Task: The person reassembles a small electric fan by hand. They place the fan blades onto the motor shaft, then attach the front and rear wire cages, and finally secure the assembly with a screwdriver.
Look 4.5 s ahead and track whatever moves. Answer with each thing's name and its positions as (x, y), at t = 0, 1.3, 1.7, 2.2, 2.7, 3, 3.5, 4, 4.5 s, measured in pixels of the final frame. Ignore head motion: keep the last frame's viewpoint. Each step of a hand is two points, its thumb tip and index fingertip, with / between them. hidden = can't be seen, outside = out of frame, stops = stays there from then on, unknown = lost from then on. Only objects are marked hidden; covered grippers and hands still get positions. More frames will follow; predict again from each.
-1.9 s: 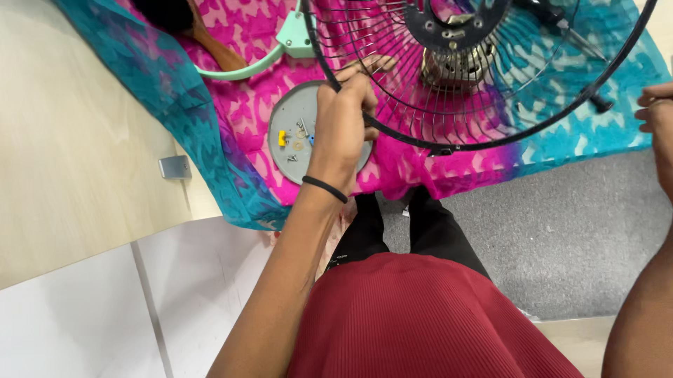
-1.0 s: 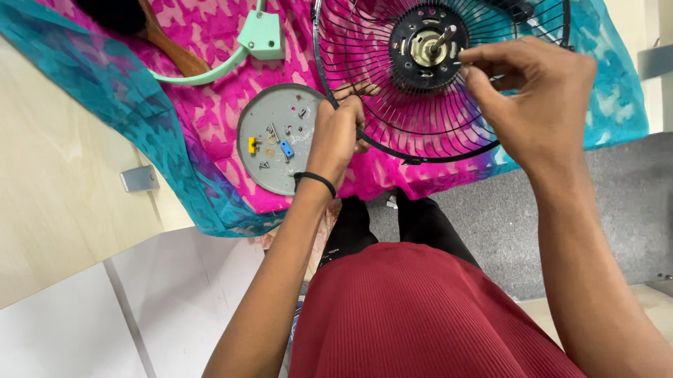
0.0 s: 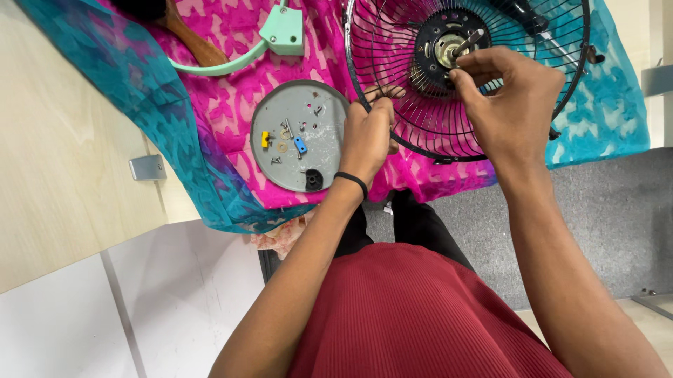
black wire fan cage with motor: (460, 49) (450, 56) (450, 57) (449, 58) (448, 63) (445, 61) (445, 60) (446, 58) (451, 55)
small silver screw: (451, 69) (441, 76) (441, 71) (455, 74) (497, 66) (482, 68) (471, 59) (462, 53) (465, 58)
left hand: (385, 107)/(401, 95) (372, 105)/(388, 106) (367, 111)/(386, 102) (371, 116)/(390, 107) (367, 120)/(380, 115) (365, 123)/(372, 125) (369, 118)/(386, 115) (368, 120)/(386, 112) (375, 117)/(394, 108)
right hand: (463, 74)/(463, 60) (451, 73)/(452, 69) (450, 74)/(450, 61) (463, 78)/(464, 64) (505, 74)/(505, 59) (491, 75)/(493, 59) (484, 64)/(481, 50) (472, 59)/(471, 42) (473, 63)/(474, 48)

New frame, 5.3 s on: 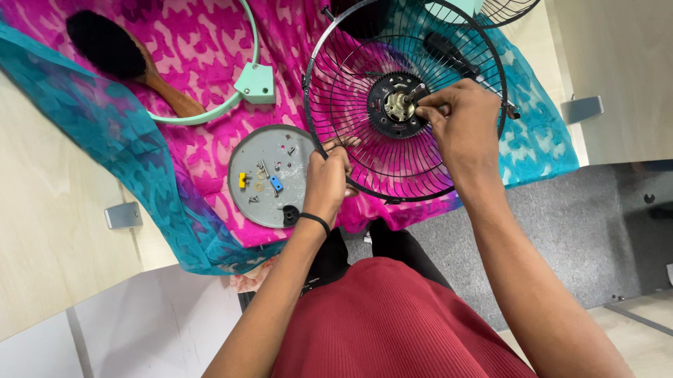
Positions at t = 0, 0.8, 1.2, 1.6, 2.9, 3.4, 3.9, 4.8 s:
small silver screw: (415, 106) (421, 111) (421, 109) (418, 105) (422, 110) (421, 108) (421, 104) (432, 104)
left hand: (343, 158)/(359, 148) (346, 162)/(363, 147) (346, 162)/(362, 147) (344, 161)/(361, 146) (348, 161)/(363, 146) (347, 161)/(363, 139) (348, 160)/(355, 151) (357, 159)/(361, 158)
right hand: (420, 110)/(422, 98) (426, 117)/(428, 103) (427, 110)/(433, 108) (424, 111)/(429, 107) (428, 112)/(430, 108) (430, 113)/(428, 110) (427, 109)/(429, 107) (437, 108)/(438, 104)

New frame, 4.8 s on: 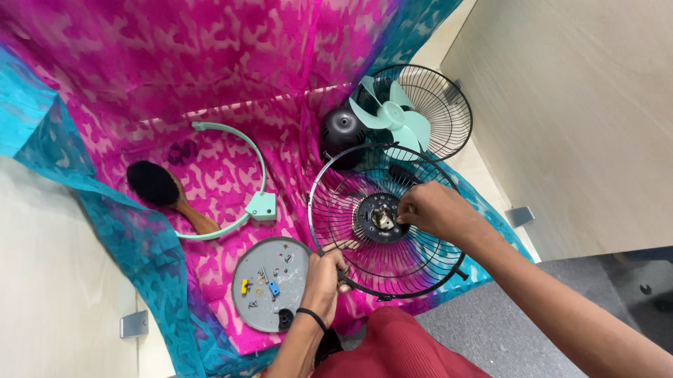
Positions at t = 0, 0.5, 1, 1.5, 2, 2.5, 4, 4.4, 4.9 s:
left hand: (343, 264)/(345, 263) (342, 267)/(356, 253) (341, 265)/(344, 266) (342, 270)/(357, 250) (339, 264)/(342, 266) (346, 264)/(349, 268) (340, 273)/(353, 254) stops
right hand: (402, 220)/(403, 216) (404, 221)/(414, 214) (406, 224)/(414, 218) (401, 229)/(415, 226) (411, 211)/(412, 206) (404, 227)/(408, 218) (400, 221)/(406, 218) (398, 224)/(400, 214) (399, 223)/(404, 221)

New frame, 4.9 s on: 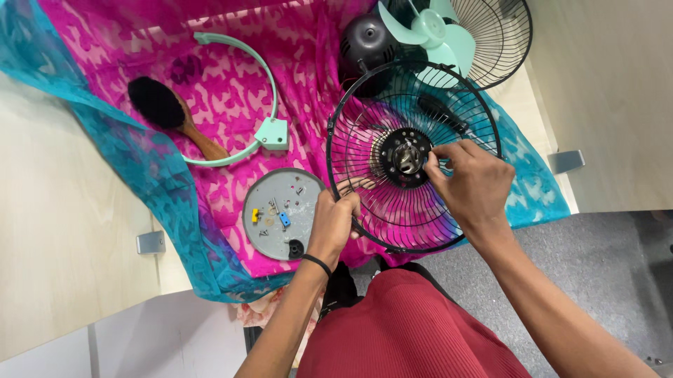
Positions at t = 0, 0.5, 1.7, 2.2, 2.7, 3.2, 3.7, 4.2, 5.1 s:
black wire fan cage with motor: (410, 158) (406, 160) (395, 149) (396, 143) (396, 140) (388, 140) stops
small silver screw: (430, 151) (430, 153) (452, 155) (423, 175) (400, 174) (387, 160) (383, 152) (443, 144) (478, 126)
left hand: (355, 204)/(372, 185) (355, 205)/(370, 186) (341, 204)/(356, 181) (342, 195)/(338, 196) (342, 186)/(346, 187) (341, 189)/(356, 173) (342, 193)/(357, 172) (338, 206)/(351, 180) (344, 203)/(357, 182)
right hand: (431, 153)/(437, 151) (432, 157)/(434, 149) (454, 161)/(457, 158) (428, 177)/(427, 172) (406, 178)/(407, 168) (392, 164)/(393, 155) (387, 152)/(387, 145) (447, 143)/(449, 138) (489, 138)/(488, 132)

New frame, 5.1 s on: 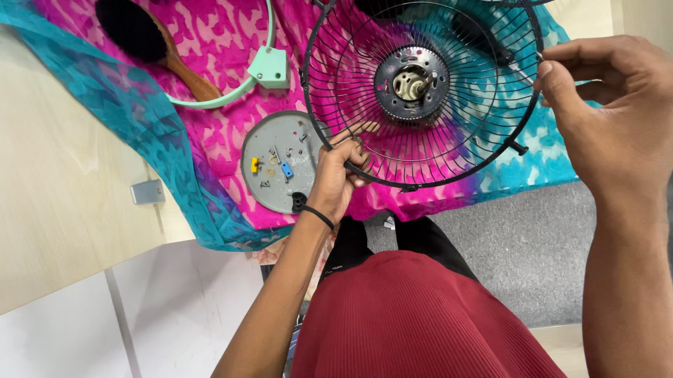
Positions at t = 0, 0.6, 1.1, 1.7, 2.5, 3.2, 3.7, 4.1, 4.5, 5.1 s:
black wire fan cage with motor: (416, 81) (431, 92) (429, 84) (433, 84) (430, 81) (435, 88) stops
small silver screw: (539, 57) (434, 52) (415, 69) (409, 72) (414, 60) (417, 71) hidden hidden hidden hidden
left hand: (359, 156)/(374, 130) (367, 158)/(379, 132) (373, 150)/(386, 133) (372, 150)/(391, 130) (370, 139)/(375, 147) (370, 136)/(369, 154) (257, 158)/(269, 142) (258, 172)/(261, 142) (265, 166)/(255, 122) (297, 110)/(305, 102)
right hand: (553, 74)/(553, 65) (444, 49)/(443, 41) (426, 64)/(420, 55) (418, 65)/(419, 55) (422, 56)/(423, 50) (423, 66)/(433, 59) (565, 65)/(569, 48) (323, 184)/(306, 170) (661, 77)/(658, 51) (492, 73)/(505, 40)

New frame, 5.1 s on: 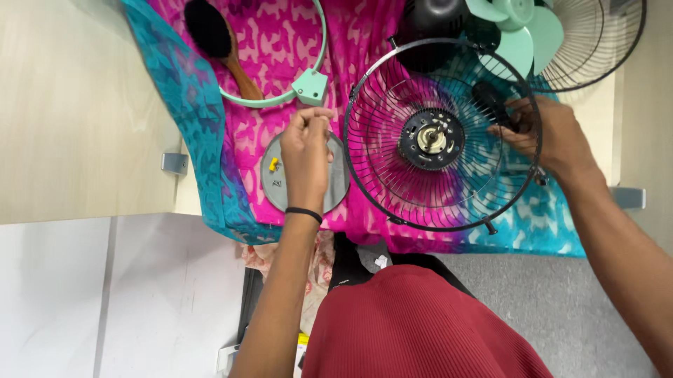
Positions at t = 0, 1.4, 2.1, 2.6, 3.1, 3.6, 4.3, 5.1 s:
black-handled screwdriver: (505, 118) (529, 50) (509, 67) (513, 71) (509, 78) (513, 80) (483, 59) (488, 63)
left hand: (322, 116)/(330, 113) (422, 130)/(415, 99) (419, 126)/(418, 100) (421, 126)/(419, 103) (421, 128)/(418, 107) (422, 130)/(415, 109) (424, 135)/(418, 104) (426, 136)/(420, 92)
right hand: (493, 130)/(508, 107) (504, 62)/(580, 17) (487, 74)/(553, 42) (491, 70)/(562, 41) (486, 80)/(561, 49) (485, 80)/(578, 47) (483, 17)/(511, 12) (494, 49)/(511, 42)

